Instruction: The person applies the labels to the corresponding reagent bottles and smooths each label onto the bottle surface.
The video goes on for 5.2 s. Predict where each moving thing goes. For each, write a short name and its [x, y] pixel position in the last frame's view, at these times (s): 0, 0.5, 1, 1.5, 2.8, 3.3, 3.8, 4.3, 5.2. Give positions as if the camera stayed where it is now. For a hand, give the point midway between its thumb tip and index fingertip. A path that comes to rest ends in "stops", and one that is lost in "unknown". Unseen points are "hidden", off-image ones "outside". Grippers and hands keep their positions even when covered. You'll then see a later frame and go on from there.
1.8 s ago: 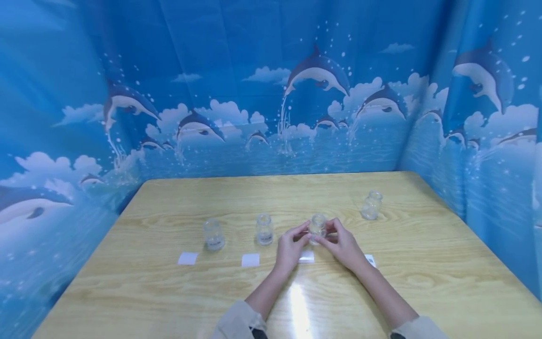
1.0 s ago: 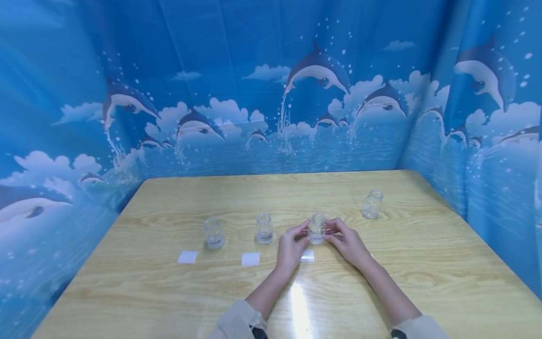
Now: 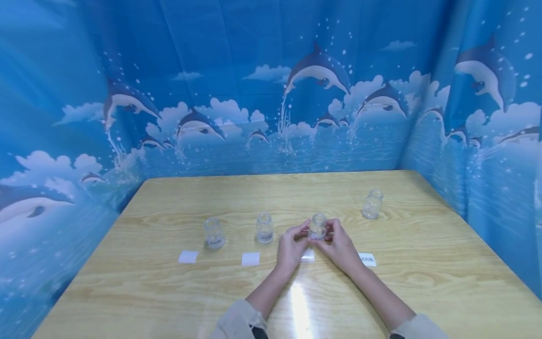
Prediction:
small clear glass bottle: [372, 204] [372, 204] [372, 204] [372, 204] [372, 204] [371, 209] [366, 216] [365, 223] [365, 229]
left hand: [310, 231] [310, 230] [311, 228] [308, 226] [369, 203] [367, 209] [362, 214] [360, 220] [360, 228]
right hand: [318, 235] [324, 232] [325, 231] [328, 228] [382, 201] [378, 208] [374, 216] [372, 221] [373, 229]

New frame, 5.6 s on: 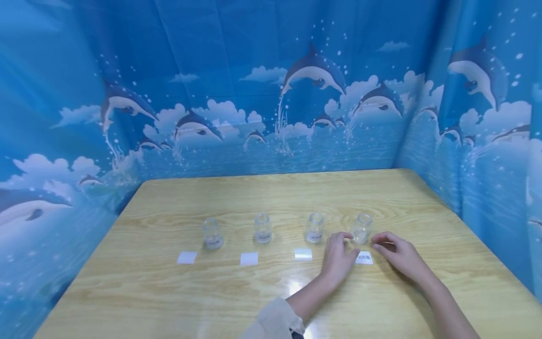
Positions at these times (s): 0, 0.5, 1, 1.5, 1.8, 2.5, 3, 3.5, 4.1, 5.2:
left hand: [357, 244] [357, 258] [358, 258] [362, 252] [365, 252] [365, 252] [365, 251] [365, 251] [364, 250] [354, 247]
right hand: [373, 242] [368, 258] [367, 258] [369, 248] [370, 246] [369, 245] [370, 245] [370, 244] [366, 248] [368, 244]

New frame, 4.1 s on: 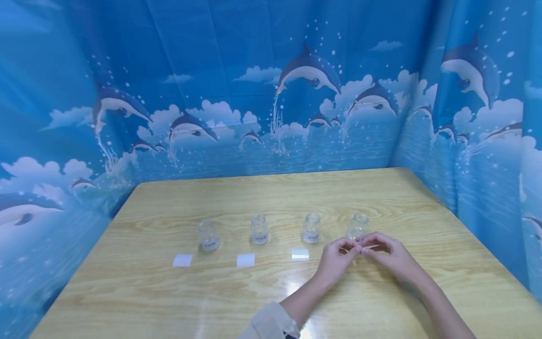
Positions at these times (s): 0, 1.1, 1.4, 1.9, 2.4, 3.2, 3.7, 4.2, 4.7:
white label with handwriting: [359, 246] [359, 248] [359, 247] [360, 247] [363, 246] [379, 244] [373, 245] [361, 243] [358, 244]
white label backing paper: hidden [354, 246] [354, 246] [354, 246] [353, 246] [356, 255] stops
left hand: [360, 249] [351, 246] [351, 244] [356, 244] [352, 242] [352, 251] [351, 254] [359, 249] [362, 252]
right hand: [362, 248] [364, 244] [365, 242] [366, 242] [369, 242] [388, 239] [382, 241] [370, 240] [365, 241]

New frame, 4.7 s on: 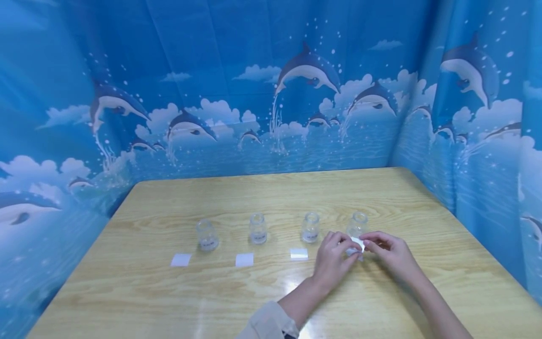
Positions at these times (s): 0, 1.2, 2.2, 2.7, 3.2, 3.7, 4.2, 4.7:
left hand: [361, 252] [351, 241] [352, 242] [354, 238] [354, 238] [353, 237] [352, 235] [350, 231]

